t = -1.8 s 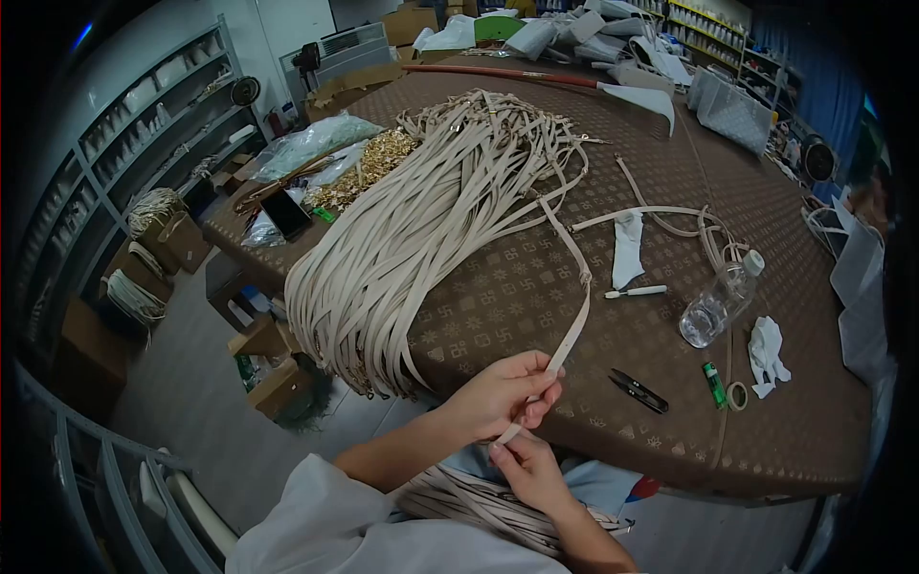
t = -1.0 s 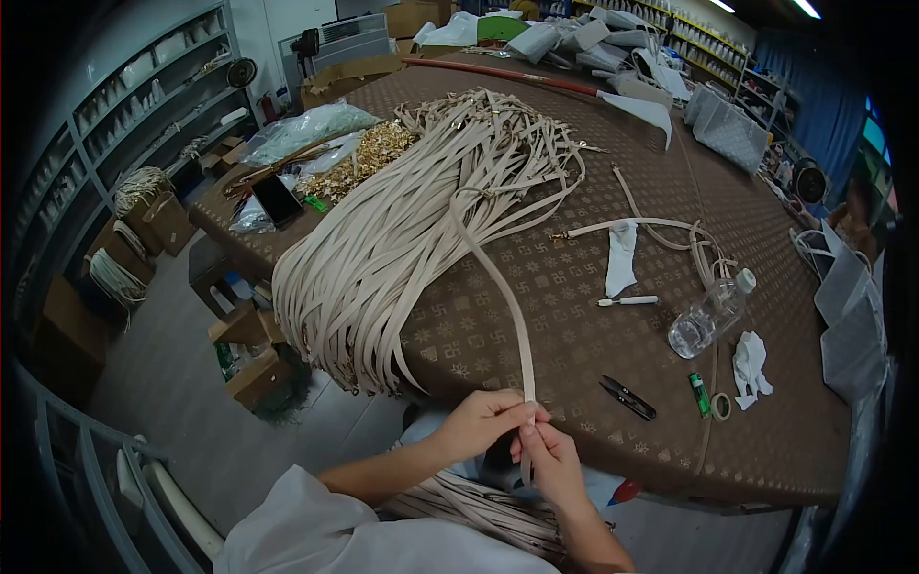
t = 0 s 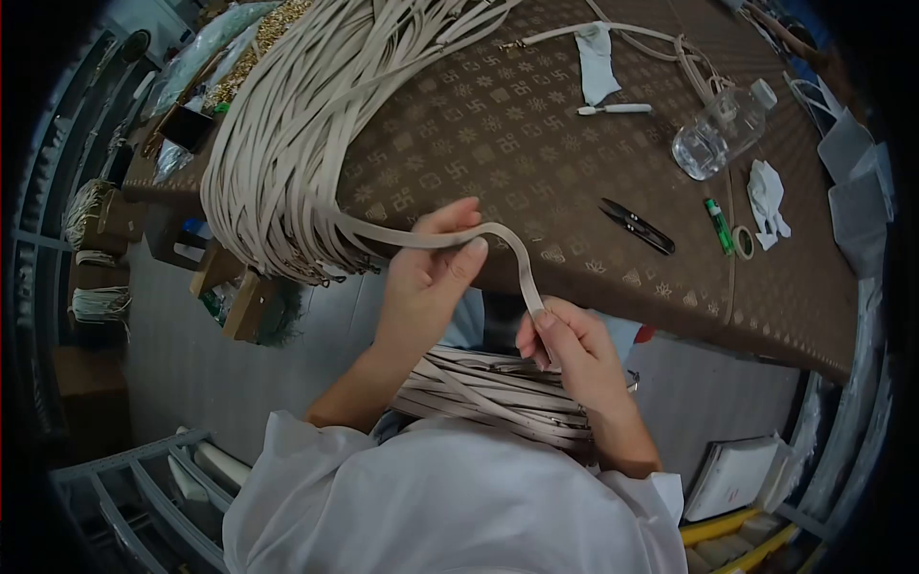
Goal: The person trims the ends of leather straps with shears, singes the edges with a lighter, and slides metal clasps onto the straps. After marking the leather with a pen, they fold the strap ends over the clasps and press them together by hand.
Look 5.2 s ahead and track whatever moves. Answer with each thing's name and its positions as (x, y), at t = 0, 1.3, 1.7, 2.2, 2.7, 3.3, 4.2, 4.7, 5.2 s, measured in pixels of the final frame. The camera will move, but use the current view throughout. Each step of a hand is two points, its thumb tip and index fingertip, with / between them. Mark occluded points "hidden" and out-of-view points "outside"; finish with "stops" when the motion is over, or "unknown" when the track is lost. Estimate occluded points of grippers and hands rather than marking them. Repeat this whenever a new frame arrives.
beige leather strap with gold clasps: (402, 238) (422, 231) (418, 237) (418, 254) (390, 250) (565, 240) (481, 294) (550, 324) (563, 315)
left hand: (474, 242)/(473, 209) (534, 325)/(541, 292) (520, 326)/(532, 289) (521, 348)/(535, 305) (302, 177)/(341, 164) (410, 410)/(425, 400) (477, 363)/(493, 366) (517, 352)/(523, 367) (529, 342)/(532, 355)
right hand: (542, 314)/(525, 341) (554, 361)/(528, 344) (558, 365)/(534, 345) (562, 370)/(546, 351) (527, 379)/(510, 363) (593, 175)/(563, 197) (514, 230)/(473, 247) (577, 284)/(560, 296) (546, 327)/(542, 314)

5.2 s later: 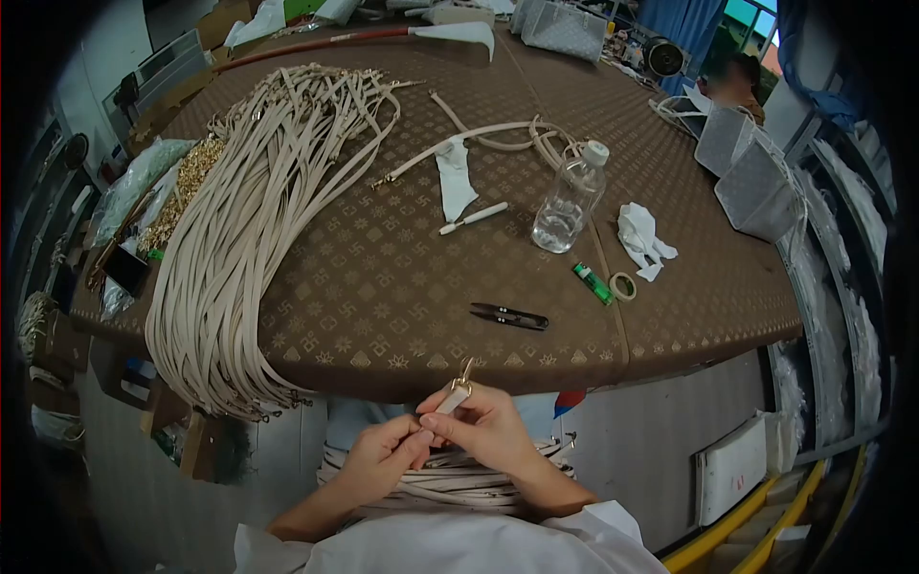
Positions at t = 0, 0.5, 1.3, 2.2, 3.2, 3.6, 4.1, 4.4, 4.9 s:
beige leather strap with gold clasps: (447, 408) (440, 426) (435, 426) (434, 426) (401, 392) stops
black thread snips: (511, 316) (511, 316) (511, 316) (511, 316) (489, 367) (433, 401) (430, 401) (428, 400) (476, 339)
left hand: (425, 435)/(435, 444) (423, 440)/(440, 441) (419, 443)/(439, 436) (418, 441)/(436, 437) (390, 406)/(414, 388) stops
right hand: (431, 420)/(427, 411) (461, 390)/(449, 397) (458, 384)/(445, 391) (455, 391)/(445, 394) (471, 376)/(471, 352) (434, 420)/(432, 380) (431, 420)/(428, 384) (430, 419)/(428, 384) (472, 359)/(481, 329)

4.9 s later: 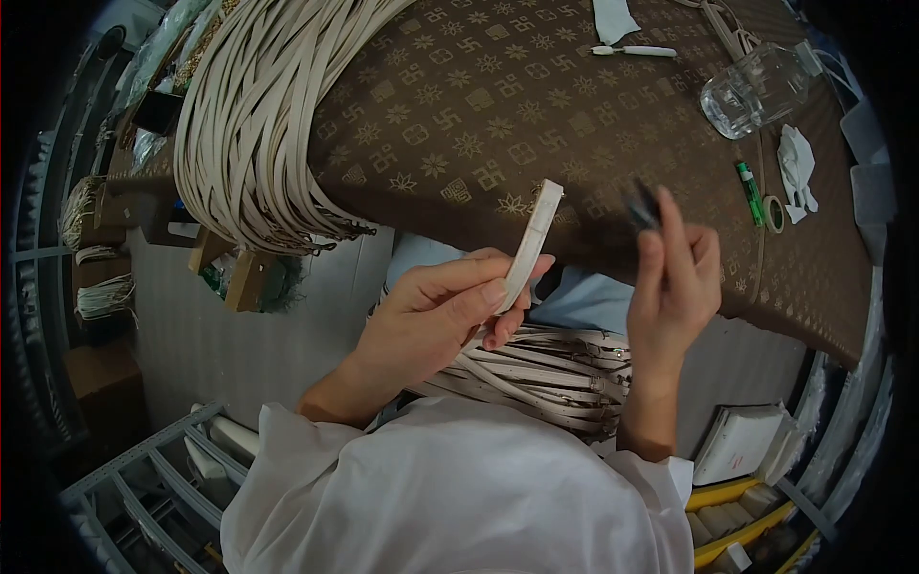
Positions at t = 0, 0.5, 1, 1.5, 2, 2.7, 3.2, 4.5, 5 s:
beige leather strap with gold clasps: (521, 268) (547, 284) (563, 293) (560, 292) (515, 228) (518, 239) (521, 238) (615, 380) hidden
black thread snips: (646, 212) (696, 155) (696, 155) (696, 155) (684, 156) (560, 292) (556, 287) (783, 400) (717, 382)
left hand: (501, 289)/(540, 263) (531, 302)/(542, 280) (538, 314)/(550, 292) (540, 310)/(551, 302) (496, 253)/(514, 243) (501, 275)/(516, 259) (501, 279)/(513, 268) (453, 353)/(472, 340) (452, 311)/(464, 281)
right hand: (627, 238)/(654, 200) (574, 259)/(562, 254) (624, 264)/(571, 276) (600, 275)/(572, 288) (688, 167)/(696, 157) (550, 301)/(570, 245) (547, 301)/(565, 252) (788, 382)/(773, 390) (709, 388)/(713, 384)

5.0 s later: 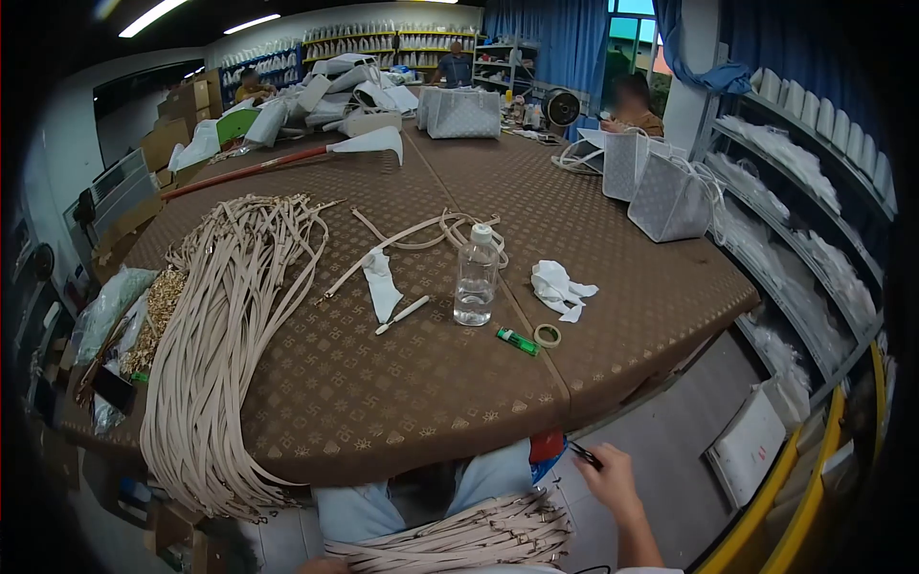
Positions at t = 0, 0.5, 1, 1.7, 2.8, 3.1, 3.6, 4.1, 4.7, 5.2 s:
black thread snips: (586, 455) (456, 350) (457, 350) (464, 352) (464, 352) (464, 352) (464, 352) (464, 352) (475, 371) (411, 487)
beige leather strap with gold clasps: hidden hidden (278, 303) (321, 337) (332, 415) (330, 419) (333, 417) (358, 400) (382, 376) (361, 402)
left hand: (353, 507)/(354, 490) (276, 395)/(260, 366) (270, 329)/(267, 317) (314, 296)/(328, 291) (342, 522)/(347, 500) (336, 511)/(341, 495) (336, 507)/(341, 500) (280, 478)/(295, 474) (361, 484)/(369, 474) (370, 498)/(380, 484)
right hand: (575, 463)/(581, 459) (458, 362)/(465, 339) (462, 357)/(464, 343) (320, 387)/(318, 390) (351, 360)/(342, 376) (328, 471)/(329, 478) (332, 468)/(328, 487) (385, 443)/(384, 440) (476, 383)/(479, 374) (411, 504)/(400, 470)

